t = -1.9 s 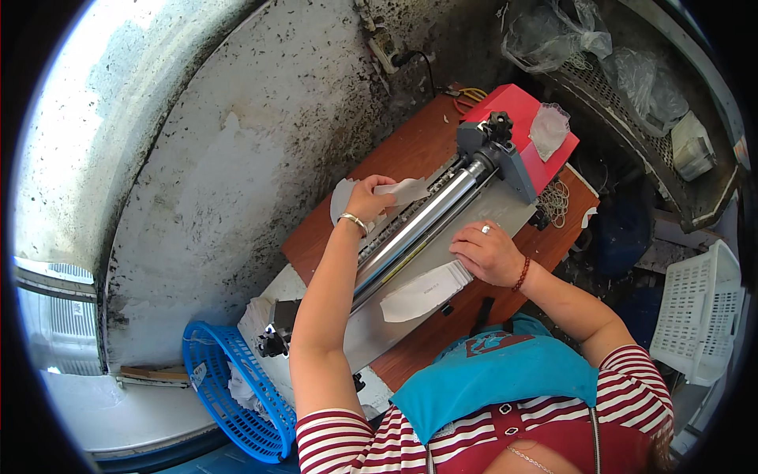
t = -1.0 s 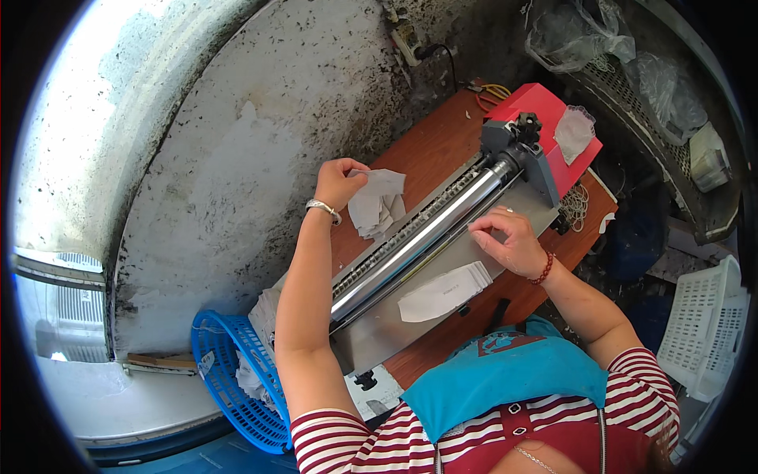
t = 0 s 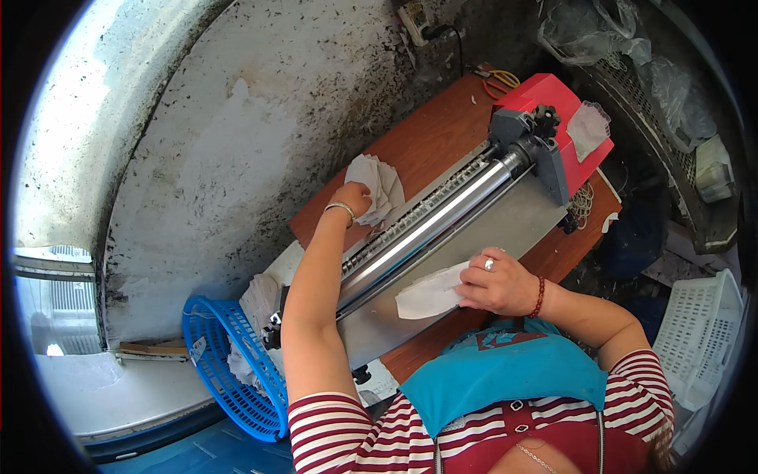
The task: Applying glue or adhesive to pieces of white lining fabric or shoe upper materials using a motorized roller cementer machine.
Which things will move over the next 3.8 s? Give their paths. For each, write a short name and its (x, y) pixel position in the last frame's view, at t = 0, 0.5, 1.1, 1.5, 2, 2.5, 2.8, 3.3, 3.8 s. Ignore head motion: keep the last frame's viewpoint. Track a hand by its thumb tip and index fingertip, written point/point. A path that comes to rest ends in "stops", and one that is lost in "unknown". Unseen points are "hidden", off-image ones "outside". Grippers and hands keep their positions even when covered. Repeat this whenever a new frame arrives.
white fabric lining piece: (434, 292) (441, 290) (392, 201) (369, 161) (364, 178) (363, 177) (363, 177) (363, 177) hidden
white fabric lining piece: hidden hidden (441, 289) (433, 290) (436, 290) (469, 247) (463, 246) (432, 175) (363, 182)
left hand: (367, 198)/(367, 191) (387, 190)/(388, 180) (423, 200)/(422, 197) (364, 168)/(363, 161) (369, 203)/(366, 193) (397, 189)/(396, 184) (425, 198)/(424, 195) (420, 185)/(417, 181) (347, 183)/(343, 170)
right hand: (469, 302)/(465, 290) (482, 278)/(481, 271) (488, 245)/(491, 243) (467, 299)/(464, 286) (465, 301)/(465, 293) (499, 256)/(499, 251) (495, 247)/(499, 245) (489, 249)/(495, 247) (469, 297)/(466, 287)

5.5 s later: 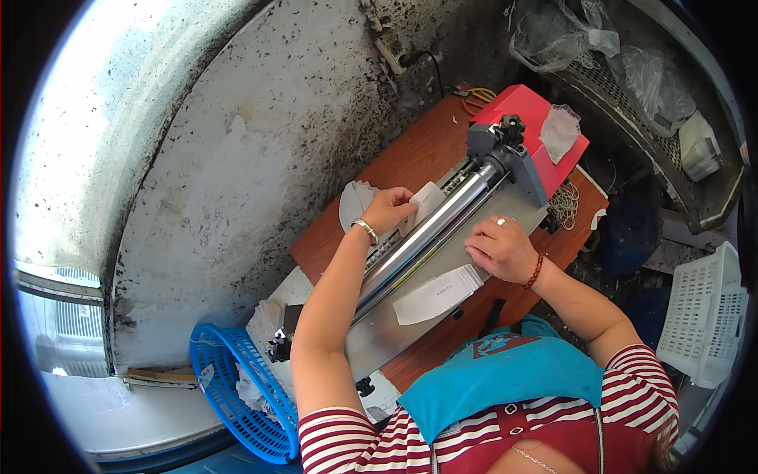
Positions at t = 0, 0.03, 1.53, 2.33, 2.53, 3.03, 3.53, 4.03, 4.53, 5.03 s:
white fabric lining piece: (424, 203) (425, 201) (464, 237) (462, 248) (463, 249) (468, 266) (471, 285) (472, 302) (474, 328) (485, 335)
white fabric lining piece: hidden hidden (492, 232) (484, 261) (469, 268) (490, 285) (497, 298) (500, 311) (485, 336) (498, 336)
left hand: (417, 206)/(416, 204) (417, 205)/(417, 203) (441, 227)/(447, 231) (434, 229)/(442, 229) (436, 226)/(445, 228) (438, 240)/(448, 241) (446, 260)/(457, 260) (456, 293)/(454, 285) (457, 320)/(465, 295) (462, 347)/(472, 332)
right hand: (474, 249)/(475, 246) (474, 248)/(476, 245) (487, 240)/(483, 215) (491, 259)/(485, 249) (494, 271)/(484, 268) (503, 278)/(499, 268) (498, 286)/(495, 268) (500, 302)/(498, 290) (504, 323)/(496, 320) (509, 337)/(499, 335)

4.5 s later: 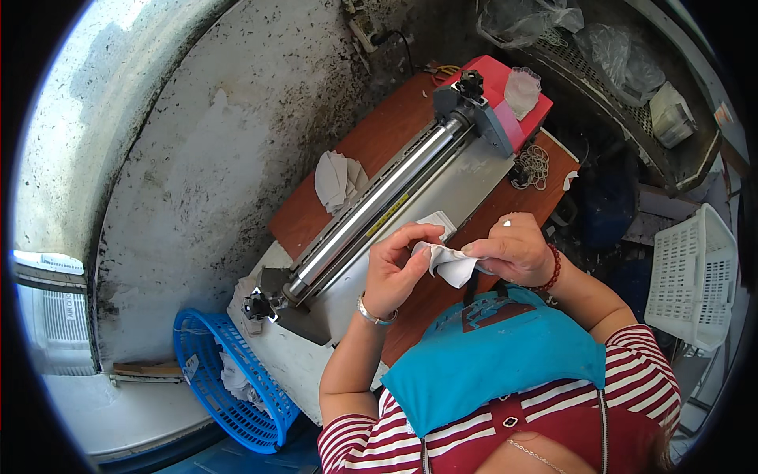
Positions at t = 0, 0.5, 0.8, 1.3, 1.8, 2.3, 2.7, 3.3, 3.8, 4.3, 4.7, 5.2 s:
white fabric lining piece: (448, 262) (460, 266) (460, 264) (460, 269) (462, 260) (469, 261) (468, 261) (462, 258) (460, 257) (457, 258) (455, 253) (447, 239)
white fabric lining piece: (461, 270) (473, 266) (472, 266) (472, 270) (473, 257) (477, 256) (476, 255) (471, 260) (488, 262) (471, 260) (473, 257) (537, 239)
left hand: (430, 254)/(435, 229) (438, 281)/(446, 265) (444, 277)/(447, 263) (442, 281)/(449, 279) (446, 276)/(446, 266) (456, 272)/(453, 266) (453, 267)/(452, 265) (426, 276)/(427, 266) (460, 273)/(464, 249) (450, 261)/(462, 255) (433, 249)/(455, 252) (418, 243)/(440, 238)
right hand: (479, 258)/(470, 249) (485, 271)/(474, 263) (485, 269)/(474, 261) (483, 256)/(473, 247) (489, 259)/(473, 252) (491, 263)/(475, 257) (492, 264)/(475, 256) (494, 256)/(482, 246) (482, 249)/(476, 237) (475, 253)/(470, 237) (483, 247)/(474, 237) (539, 218)/(526, 220)

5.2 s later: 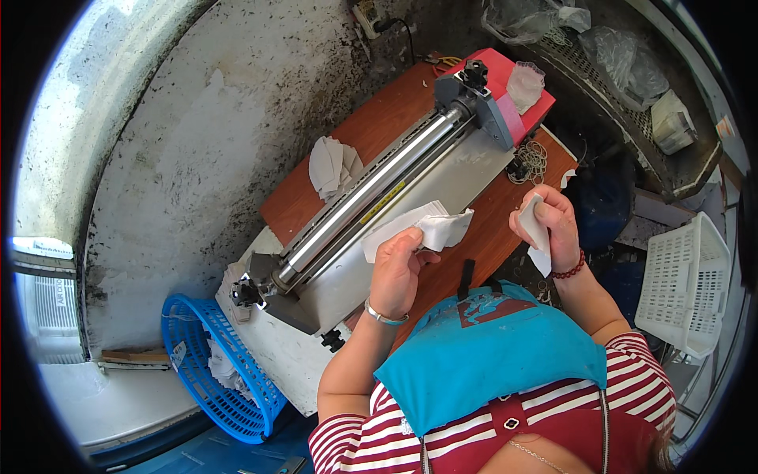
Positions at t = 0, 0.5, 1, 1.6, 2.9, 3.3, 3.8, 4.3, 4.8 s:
white fabric lining piece: (443, 229) (446, 225) (443, 235) (441, 236) (456, 242) (458, 250) (459, 260) (455, 256) (453, 265)
white fabric lining piece: (535, 233) (518, 230) (502, 228) (504, 213) hidden hidden hidden hidden (487, 210)
left hand: (413, 232)/(436, 228) (422, 236)/(444, 233) (411, 233)/(430, 232) (434, 244)/(436, 227) (438, 250)/(442, 247) (453, 255)/(447, 239) (461, 252)/(459, 240) (463, 263)/(465, 254) (460, 268)/(463, 256)
right hand: (538, 212)/(526, 214) (459, 249)/(457, 231) (501, 212)/(495, 212) (520, 200)/(521, 199) (476, 227)/(470, 232) (479, 225)/(464, 217) (474, 240)/(462, 223) (477, 239)/(473, 230) (495, 221)/(495, 215)

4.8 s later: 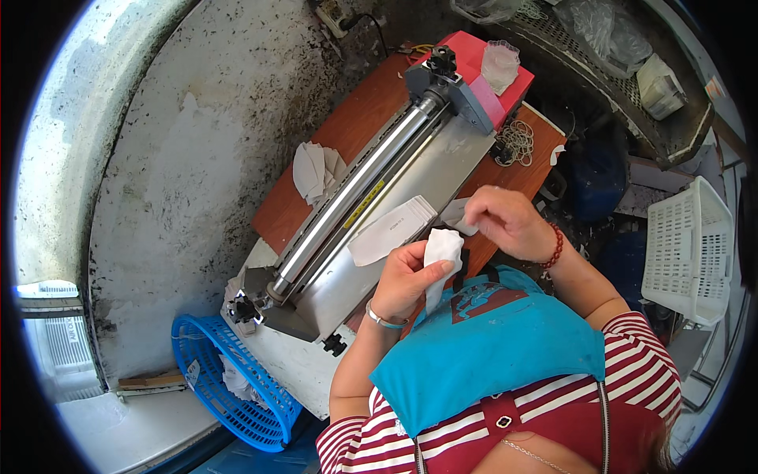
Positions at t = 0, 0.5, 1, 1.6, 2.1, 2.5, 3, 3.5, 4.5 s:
white fabric lining piece: (441, 261) (436, 258) (431, 253) (428, 261) (432, 267) (430, 261) (425, 259) (427, 262) (435, 230)
left hand: (448, 263)/(451, 250) (434, 248)/(440, 235) (441, 254)/(439, 236) (438, 259)/(438, 248) (443, 260)/(445, 253) (440, 261)/(441, 255) (432, 254)/(433, 238) (435, 262)/(430, 252) (402, 234)/(402, 227)
right hand: (480, 211)/(478, 205) (459, 237)/(447, 237) (453, 245)/(453, 244) (452, 259)/(436, 239) (450, 251)/(443, 248) (452, 234)/(453, 230) (447, 250)/(444, 251) (460, 222)/(463, 223) (444, 214)/(436, 205)

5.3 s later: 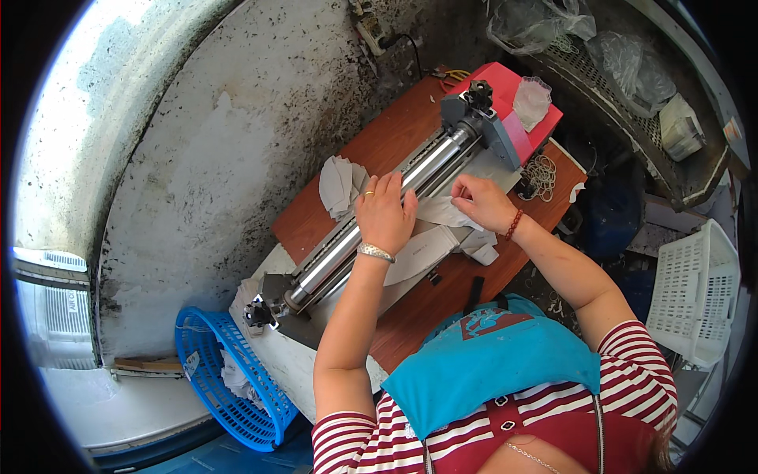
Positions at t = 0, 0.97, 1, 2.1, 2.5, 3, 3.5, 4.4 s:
white fabric lining piece: (443, 212) (393, 156) (398, 149) (320, 151) (338, 176) stops
white fabric lining piece: (480, 246) (480, 246) (480, 246) (473, 222) (478, 227) (478, 229) (480, 232) hidden
left hand: (411, 189)/(401, 174) (383, 155)/(386, 152) (386, 154)/(389, 150) (318, 159)/(317, 156) (349, 193)/(345, 194) (344, 187)/(346, 187) (343, 198)/(346, 188) (349, 204)/(343, 175)
right hand: (456, 200)/(459, 195) (452, 192)/(453, 179) (450, 189)/(451, 171) (487, 224)/(481, 216) (497, 251)/(493, 245) (492, 256)/(489, 249) (490, 257)/(487, 251) unknown

